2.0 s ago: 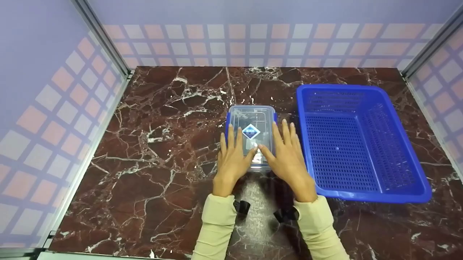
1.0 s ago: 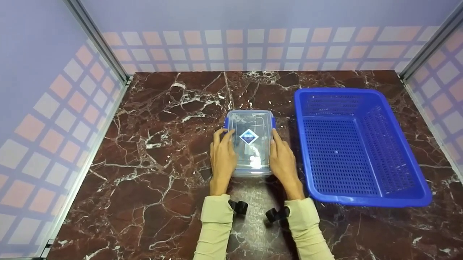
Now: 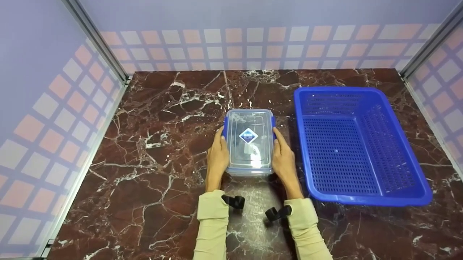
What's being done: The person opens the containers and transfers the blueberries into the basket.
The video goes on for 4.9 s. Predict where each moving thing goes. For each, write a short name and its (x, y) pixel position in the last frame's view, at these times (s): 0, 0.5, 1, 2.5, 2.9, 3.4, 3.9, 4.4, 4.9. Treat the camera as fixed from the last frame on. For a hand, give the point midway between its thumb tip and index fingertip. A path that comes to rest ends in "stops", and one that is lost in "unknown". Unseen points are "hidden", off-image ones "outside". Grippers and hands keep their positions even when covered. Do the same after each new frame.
clear plastic lid with diamond sticker: (249, 140) (249, 140) (249, 140) (249, 140) (249, 138) (236, 130) (222, 129) (207, 135) (191, 144)
left hand: (220, 128) (220, 129) (216, 134) (226, 136) (226, 134) (212, 127) (197, 126) (184, 132) (172, 140)
right hand: (273, 131) (279, 134) (279, 134) (270, 136) (270, 133) (257, 127) (242, 129) (223, 137) (206, 148)

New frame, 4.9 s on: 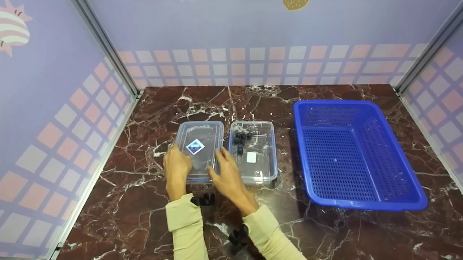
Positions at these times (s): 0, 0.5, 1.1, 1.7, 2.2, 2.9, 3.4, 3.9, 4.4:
clear plastic lid with diamond sticker: (197, 151) (191, 158) (194, 164) stops
left hand: (180, 147) (175, 151) (179, 157) (182, 158) (182, 157) (181, 157) (189, 151) (227, 146) (228, 149)
right hand: (211, 155) (202, 162) (205, 166) (206, 168) (206, 168) (196, 167) (209, 151) (234, 138) (238, 138)

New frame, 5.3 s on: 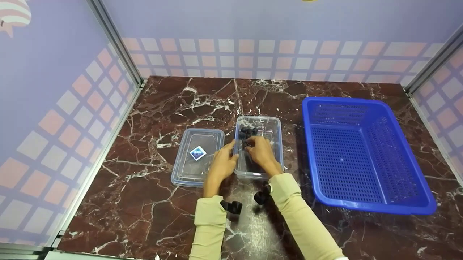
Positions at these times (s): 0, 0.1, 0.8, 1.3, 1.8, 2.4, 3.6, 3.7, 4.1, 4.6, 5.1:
dark blueberry: (245, 146) (244, 146) (244, 147) (246, 147) (247, 136) (258, 122) (318, 111) (320, 115) (322, 137) stops
right hand: (244, 141) (244, 142) (244, 144) (245, 143) (245, 132) (257, 119) (315, 105) (318, 110) (319, 132) (319, 132) (321, 115)

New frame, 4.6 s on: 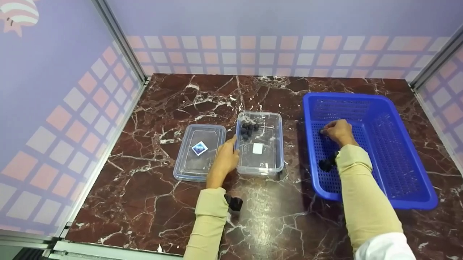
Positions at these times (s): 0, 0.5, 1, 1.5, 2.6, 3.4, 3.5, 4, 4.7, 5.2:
dark blueberry: (245, 136) (245, 136) (245, 136) (245, 136) hidden (243, 138) (243, 137) (256, 118) (283, 103) (313, 103)
right hand: (320, 128) (322, 110) (292, 95) (257, 112) (240, 137) (242, 135) (244, 133) (256, 114) (283, 100) (313, 99)

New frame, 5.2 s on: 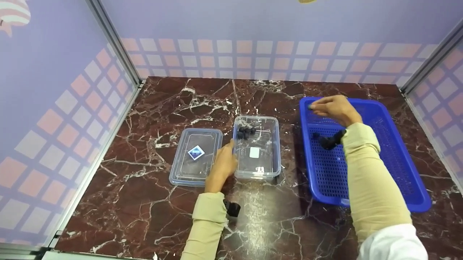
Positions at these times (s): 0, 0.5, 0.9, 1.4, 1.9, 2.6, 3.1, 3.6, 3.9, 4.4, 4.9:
dark blueberry: (310, 108) (328, 126) (326, 134) stops
right hand: (309, 104) (326, 121) (325, 130) (325, 131) (324, 132) (325, 132) (326, 123) (305, 96) (286, 96) (264, 106) (253, 123)

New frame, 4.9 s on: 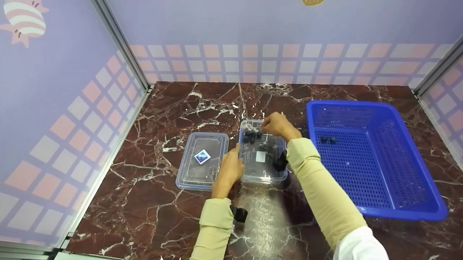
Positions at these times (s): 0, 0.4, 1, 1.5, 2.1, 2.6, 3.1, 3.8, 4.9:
dark blueberry: (259, 135) (259, 135) (259, 138) (258, 138) (258, 133) (262, 123) (284, 113) (328, 108) (342, 140)
right hand: (259, 127) (258, 131) (257, 135) (256, 135) (256, 130) (263, 119) (281, 109) (327, 105) (339, 137)

